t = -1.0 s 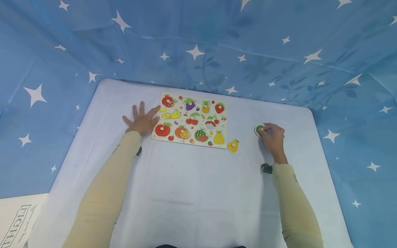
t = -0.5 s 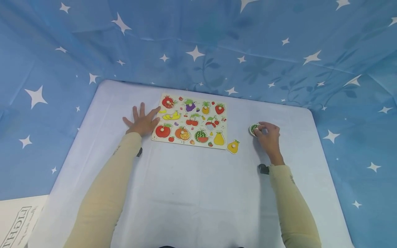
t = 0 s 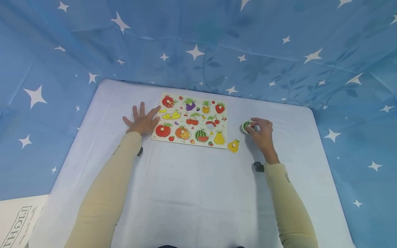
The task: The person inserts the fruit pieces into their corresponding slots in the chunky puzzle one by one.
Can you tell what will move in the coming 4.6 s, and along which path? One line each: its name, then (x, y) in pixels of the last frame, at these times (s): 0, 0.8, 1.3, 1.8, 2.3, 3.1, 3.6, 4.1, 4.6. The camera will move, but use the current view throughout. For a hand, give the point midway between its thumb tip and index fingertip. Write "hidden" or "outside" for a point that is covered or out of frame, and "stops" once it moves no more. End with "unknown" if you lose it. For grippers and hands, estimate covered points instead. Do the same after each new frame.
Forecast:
watermelon puzzle piece: (247, 127) (228, 128) (214, 131) (202, 134) stops
right hand: (252, 126) (232, 129) (217, 131) (205, 135) (202, 136) (202, 128) (222, 131) (239, 142) (239, 146)

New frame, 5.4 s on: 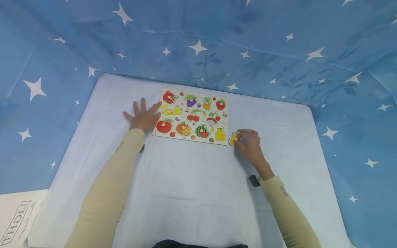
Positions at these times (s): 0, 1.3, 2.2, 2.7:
yellow pear puzzle piece: (234, 139) (220, 134) stops
right hand: (239, 141) (222, 135) stops

